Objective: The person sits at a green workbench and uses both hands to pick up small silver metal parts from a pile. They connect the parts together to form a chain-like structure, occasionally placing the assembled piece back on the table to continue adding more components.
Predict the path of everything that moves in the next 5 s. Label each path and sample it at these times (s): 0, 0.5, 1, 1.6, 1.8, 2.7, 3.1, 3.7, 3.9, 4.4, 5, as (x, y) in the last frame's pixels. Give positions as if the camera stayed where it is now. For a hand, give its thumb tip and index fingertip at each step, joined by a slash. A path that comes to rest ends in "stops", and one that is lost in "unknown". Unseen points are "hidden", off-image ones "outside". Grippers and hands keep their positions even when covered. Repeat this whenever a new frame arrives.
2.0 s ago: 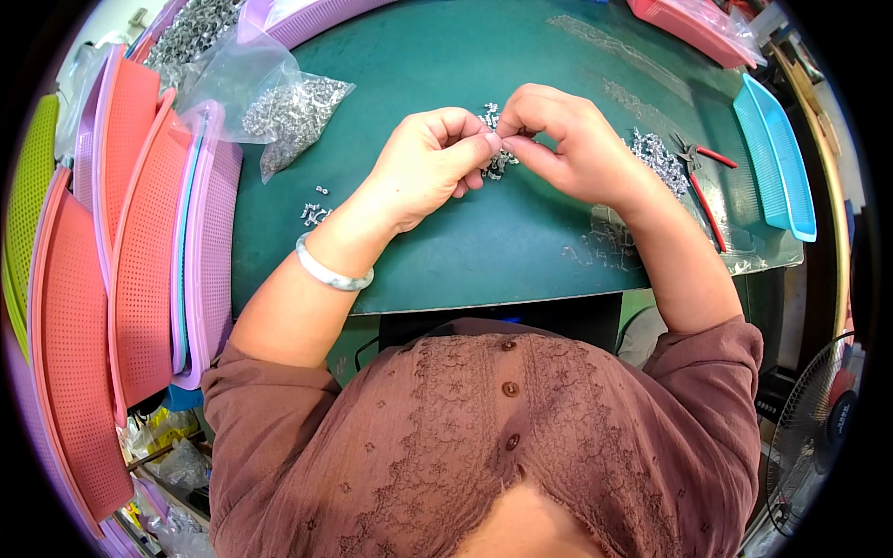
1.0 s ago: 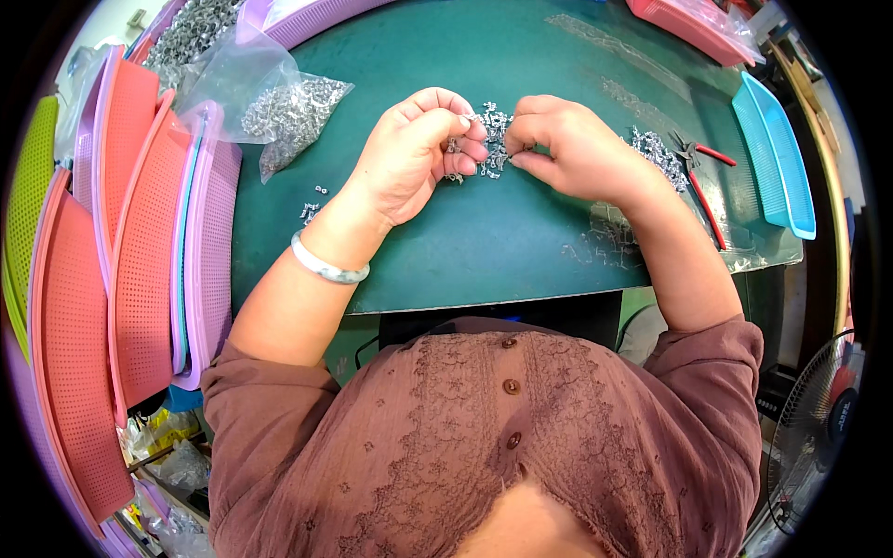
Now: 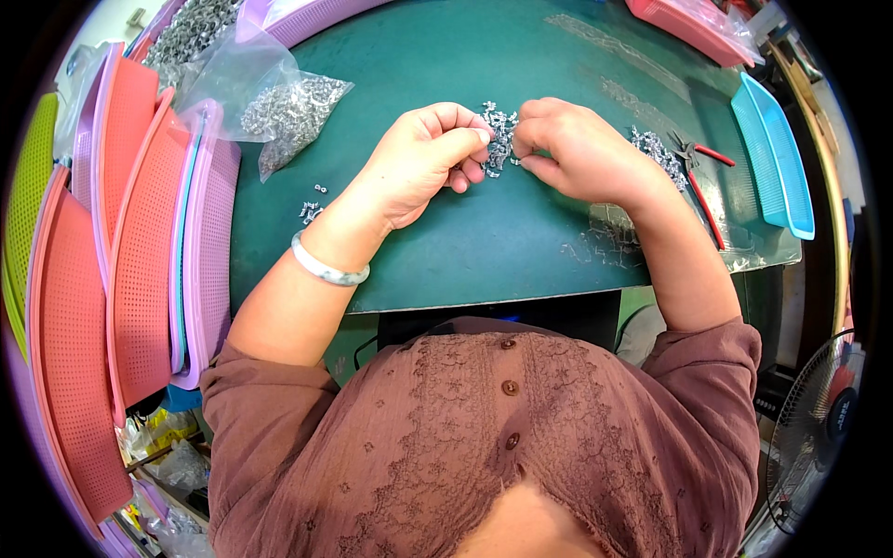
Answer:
chain of small silver metal parts: (488, 139) (498, 146) (498, 148) (497, 143) (497, 141) (454, 154) (449, 150) (450, 155) (451, 157) (489, 144) (502, 147)
left hand: (487, 133)/(494, 137) (495, 141)/(495, 151) (492, 143)/(494, 153) (494, 141)/(494, 144) (495, 141)/(496, 145) (463, 123)/(466, 136) (457, 126)/(456, 130) (469, 129)/(474, 128) (472, 130)/(478, 132) (488, 139)/(492, 145) (497, 141)/(497, 149)
right hand: (533, 155)/(536, 155) (525, 153)/(525, 146) (522, 146)/(520, 139) (518, 141)/(516, 133) (519, 140)/(518, 132) (526, 159)/(520, 153) (532, 162)/(527, 155) (536, 164)/(527, 157) (539, 164)/(539, 162) (531, 163)/(534, 158) (520, 155)/(518, 142)

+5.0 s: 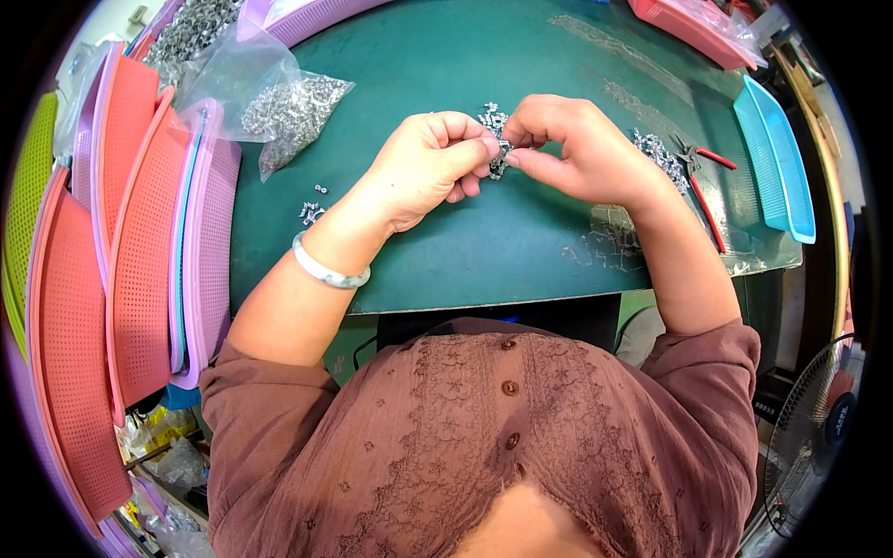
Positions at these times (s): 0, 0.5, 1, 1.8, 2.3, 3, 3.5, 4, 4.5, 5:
chain of small silver metal parts: (502, 148) (502, 149) (463, 160) (502, 143) (504, 149) (501, 144) (500, 144) (498, 142) (457, 150) (468, 163)
left hand: (498, 142)/(497, 150) (500, 155)/(501, 151) (480, 137)/(487, 133) (497, 141)/(499, 148) (500, 151)/(502, 149) (493, 136)/(497, 145) (491, 138)/(500, 142) (489, 128)/(494, 140) (469, 122)/(483, 122) (482, 131)/(490, 135)
right hand: (521, 156)/(519, 143) (519, 151)/(517, 141) (538, 164)/(541, 158) (520, 144)/(518, 133) (523, 143)/(519, 133) (518, 146)/(519, 135) (521, 142)/(520, 136) (518, 145)/(518, 136) (521, 157)/(522, 155) (530, 156)/(530, 154)

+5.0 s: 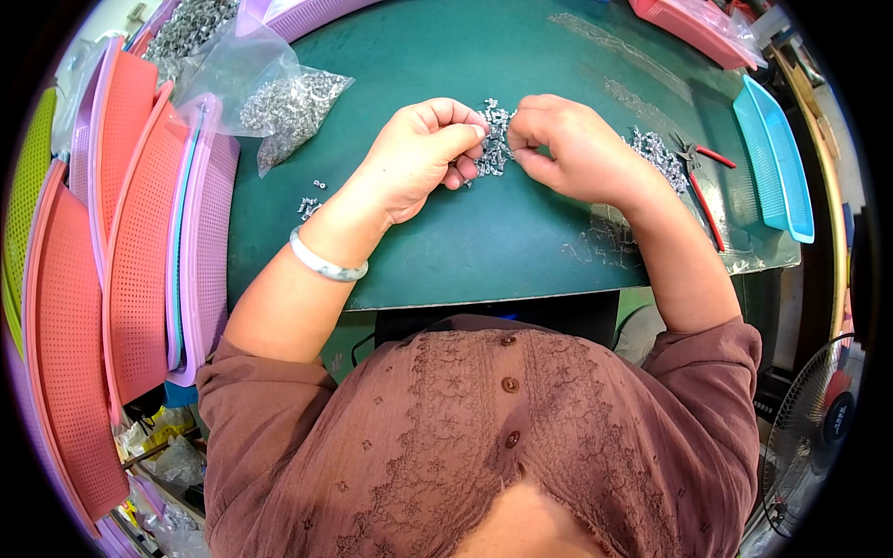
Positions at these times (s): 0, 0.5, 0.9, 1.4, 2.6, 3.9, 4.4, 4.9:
chain of small silver metal parts: (467, 158) (486, 137) (495, 143) (496, 140) (442, 149) (462, 161) (500, 148) (498, 144)
left hand: (482, 127)/(489, 131) (486, 132)/(492, 137) (493, 139)/(496, 148) (486, 131)/(493, 146) (469, 113)/(477, 126) (484, 133)/(492, 142) (499, 148)/(499, 158) (494, 134)/(497, 148)
right hand: (529, 151)/(530, 150) (526, 149)/(530, 144) (525, 145)/(526, 138) (515, 138)/(511, 141) (558, 161)/(569, 153) (530, 169)/(532, 160) (513, 146)/(516, 152) (510, 143)/(510, 150)

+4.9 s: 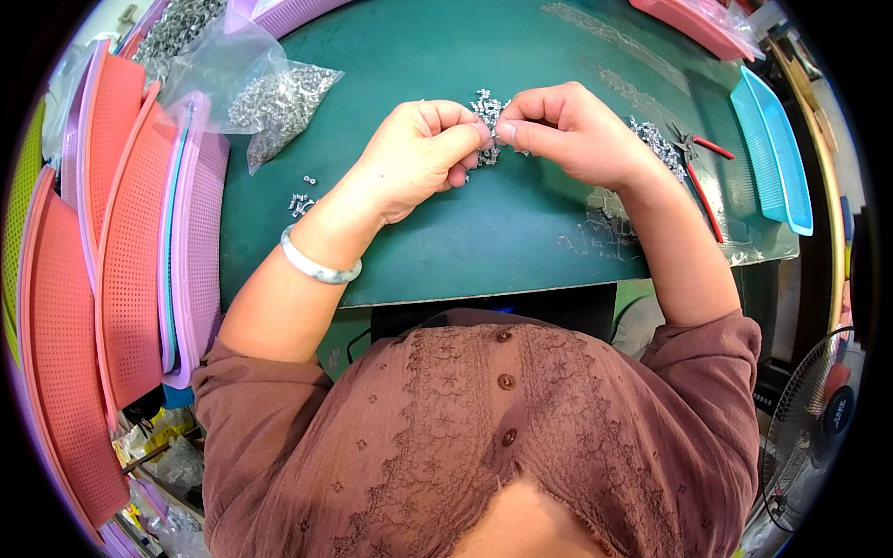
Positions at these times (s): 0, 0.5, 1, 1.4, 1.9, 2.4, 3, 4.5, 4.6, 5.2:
chain of small silver metal parts: (491, 135) (493, 134) (494, 131) (495, 130) (500, 132) (494, 132) (492, 129) (494, 127) (496, 128) (444, 153)
right hand: (503, 133)/(503, 141) (506, 131)/(502, 134) (507, 127)/(506, 137) (508, 125)/(504, 141) (506, 129)/(501, 142) (505, 129)/(512, 139) (506, 129)/(506, 124) (512, 131)/(514, 126) (514, 132)/(516, 126) (535, 155)/(538, 144)

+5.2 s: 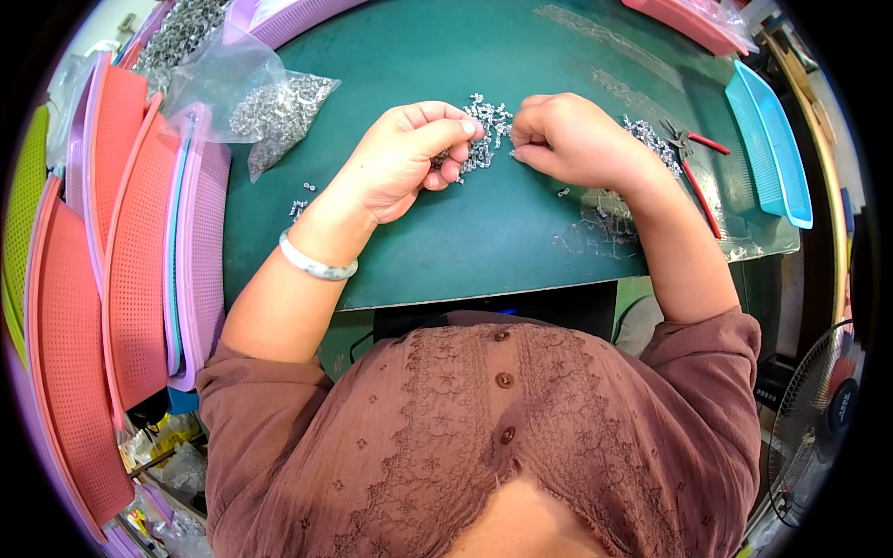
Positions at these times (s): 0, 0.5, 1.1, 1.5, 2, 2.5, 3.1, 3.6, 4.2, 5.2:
chain of small silver metal parts: (440, 158) (488, 139) (491, 137) (490, 133) (450, 148) (447, 156) (491, 139) (494, 140) (493, 135) (455, 158)
left hand: (470, 124)/(478, 133) (482, 134)/(483, 146) (482, 136)/(489, 139) (477, 125)/(486, 137) (457, 119)/(474, 121) (471, 127)/(480, 131) (481, 133)/(486, 145) (485, 137)/(489, 141) (482, 128)/(485, 138) (471, 129)/(481, 132)
right hand: (530, 157)/(532, 147) (504, 136)/(503, 129) (506, 134)/(502, 130) (507, 133)/(501, 128) (537, 134)/(533, 129) (532, 130)/(534, 128) (511, 133)/(508, 129) (504, 140)/(505, 137) (505, 137)/(508, 136) (519, 138)/(520, 131)

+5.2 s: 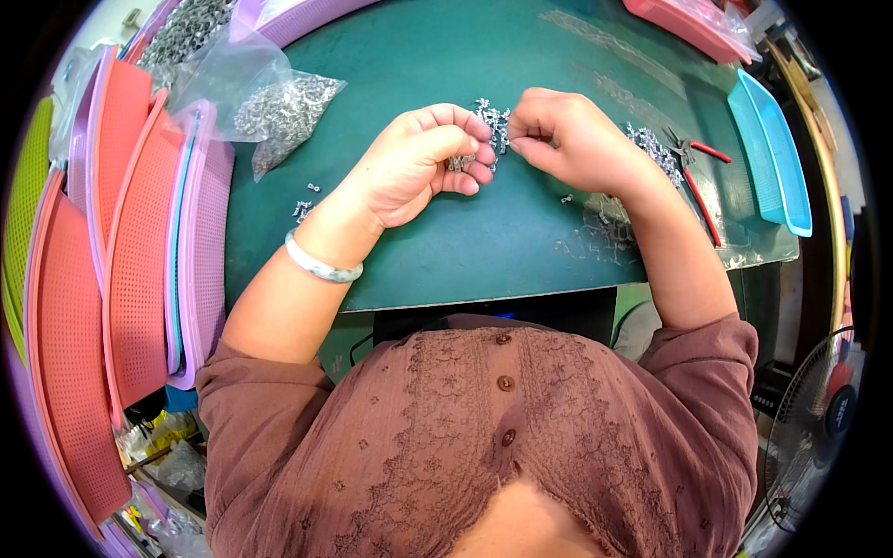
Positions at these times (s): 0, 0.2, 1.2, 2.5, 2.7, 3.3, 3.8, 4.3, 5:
chain of small silver metal parts: (459, 162) (464, 168) (495, 140) (459, 165) (497, 143) (496, 139) (497, 139) (457, 151) (463, 165)
left hand: (475, 134)/(486, 136) (488, 136)/(490, 151) (491, 144)/(491, 142) (485, 132)/(491, 142) (491, 139)/(494, 149) (488, 139)/(489, 142) (489, 143)/(489, 140) (468, 130)/(478, 125) (486, 132)/(492, 144)

